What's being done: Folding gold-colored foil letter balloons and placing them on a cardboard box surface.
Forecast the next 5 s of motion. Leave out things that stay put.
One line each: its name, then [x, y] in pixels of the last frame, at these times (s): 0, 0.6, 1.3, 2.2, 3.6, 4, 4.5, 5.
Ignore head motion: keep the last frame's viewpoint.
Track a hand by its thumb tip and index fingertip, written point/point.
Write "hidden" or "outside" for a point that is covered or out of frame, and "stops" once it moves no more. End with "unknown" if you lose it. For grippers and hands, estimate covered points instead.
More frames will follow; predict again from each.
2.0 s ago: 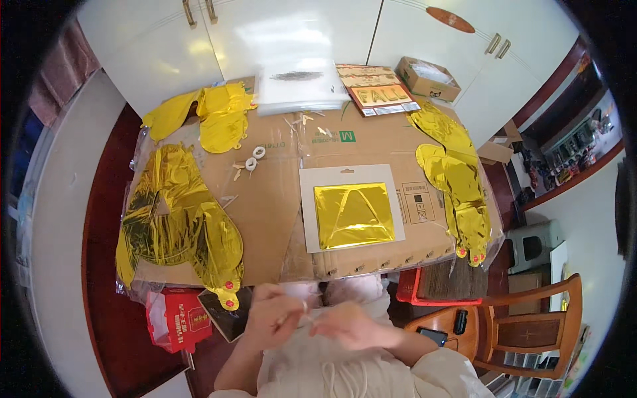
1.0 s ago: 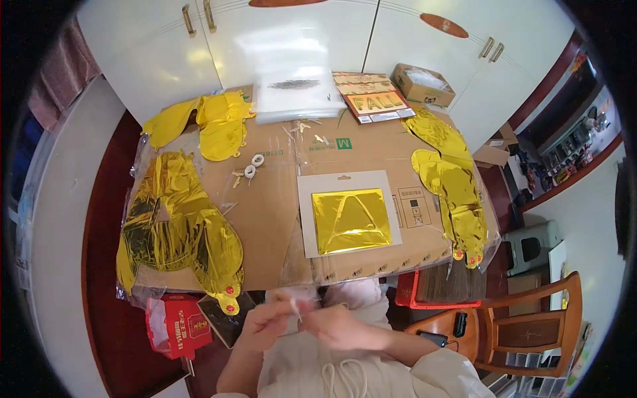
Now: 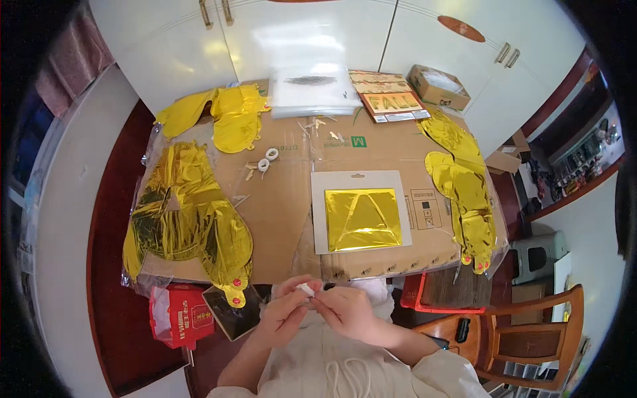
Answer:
white ribbon coil: [307, 291] [311, 297] [308, 287] [303, 285] [286, 186] [272, 162] stops
left hand: [304, 308]/[314, 293] [309, 305]/[311, 299] [304, 299]/[311, 288] [303, 299]/[308, 281] [283, 296]/[275, 283] [285, 321]/[291, 316] [303, 307]/[302, 303] [318, 332]/[322, 331]
right hand: [315, 302]/[314, 296] [314, 298]/[319, 290] [314, 294]/[305, 283] [310, 296]/[312, 290] [290, 186]/[288, 180] [277, 154]/[282, 154] [322, 305]/[322, 301] [320, 328]/[311, 309]

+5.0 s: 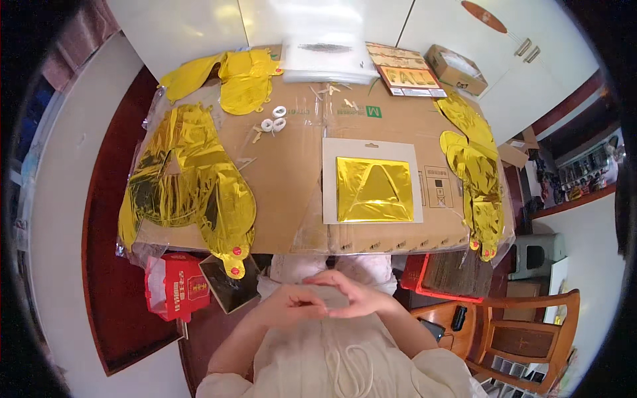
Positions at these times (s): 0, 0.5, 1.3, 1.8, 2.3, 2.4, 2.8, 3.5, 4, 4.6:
white ribbon coil: hidden [322, 305] [295, 290] [298, 257] [297, 279] [312, 292] [315, 295] [319, 295] [319, 280] [320, 268]
left hand: [321, 308]/[324, 307] [298, 303]/[296, 300] [285, 290]/[293, 291] [293, 266]/[300, 262] [301, 288]/[309, 284] [306, 286]/[315, 280] [311, 301]/[322, 296] [305, 288]/[315, 282] [306, 281]/[313, 275] [313, 278]/[321, 264]
right hand: [323, 305]/[314, 283] [351, 302]/[349, 298] [326, 277]/[321, 278] [322, 298]/[316, 297] [318, 290]/[314, 287] [323, 294]/[318, 290] [333, 285]/[326, 281] [327, 293]/[321, 288] [329, 280]/[323, 276] [327, 275]/[328, 267]

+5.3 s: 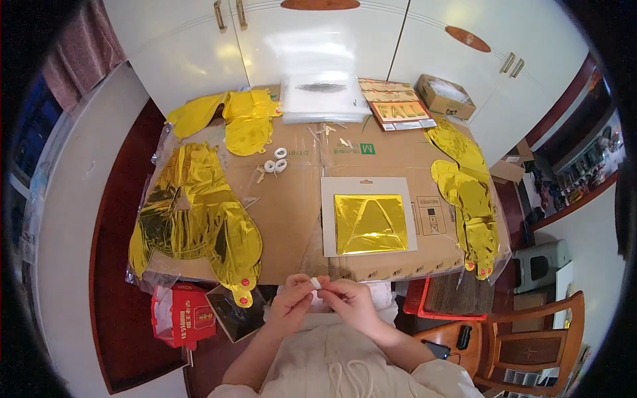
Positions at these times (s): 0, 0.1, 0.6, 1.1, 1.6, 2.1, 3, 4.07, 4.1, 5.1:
white ribbon coil: [316, 284] [317, 283] [319, 299] [314, 282] [324, 295] [314, 288] [299, 225] [286, 158] stops
left hand: [310, 296]/[321, 281] [312, 294]/[324, 281] [317, 308]/[322, 302] [313, 297]/[321, 281] [322, 305]/[327, 294] [311, 295]/[316, 288] [284, 288]/[270, 273] [310, 315]/[309, 311] [310, 315]/[309, 311] [324, 351]/[328, 348]
right hand: [322, 294]/[318, 288] [322, 298]/[321, 291] [324, 293]/[323, 291] [321, 295]/[323, 288] [325, 291]/[329, 286] [324, 297]/[319, 287] [309, 224]/[304, 220] [342, 316]/[334, 311] [342, 315]/[334, 310] [328, 345]/[311, 328]

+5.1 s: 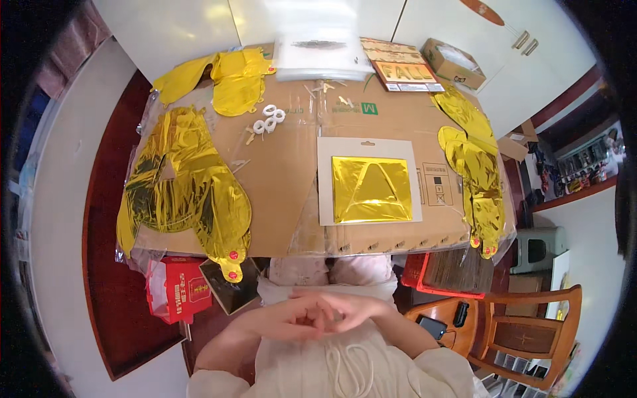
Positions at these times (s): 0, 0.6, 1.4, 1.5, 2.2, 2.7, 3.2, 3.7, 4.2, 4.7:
white ribbon coil: hidden [312, 285] [309, 290] [311, 296] [309, 311] [300, 301] [271, 298] [307, 286] [294, 284] [317, 303]
left hand: [320, 333]/[324, 329] [265, 278]/[270, 251] [272, 306]/[273, 297] [276, 310]/[275, 303] [267, 323]/[264, 324] [265, 318]/[269, 319] [271, 309]/[280, 302] [302, 299]/[304, 288] [297, 298]/[303, 294] [310, 302]/[315, 297]
right hand: [324, 324]/[305, 305] [363, 301]/[362, 299] [374, 286]/[368, 282] [375, 279]/[372, 275] [369, 290]/[363, 293] [361, 278]/[352, 284] [332, 292]/[327, 296] [334, 309]/[326, 311] [322, 305]/[315, 306] [330, 299]/[322, 296]

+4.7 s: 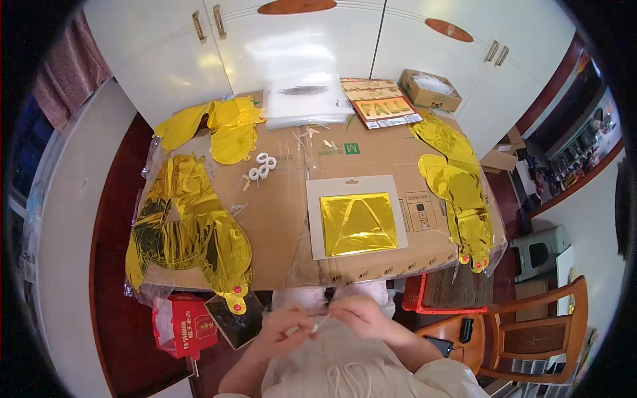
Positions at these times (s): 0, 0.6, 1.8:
white ribbon coil: [315, 327] [322, 332] [317, 308]
left hand: [308, 327]/[312, 322] [313, 329]/[319, 325] [314, 317]/[315, 308]
right hand: [326, 323]/[319, 321] [328, 320]/[320, 320] [327, 310]/[326, 305]

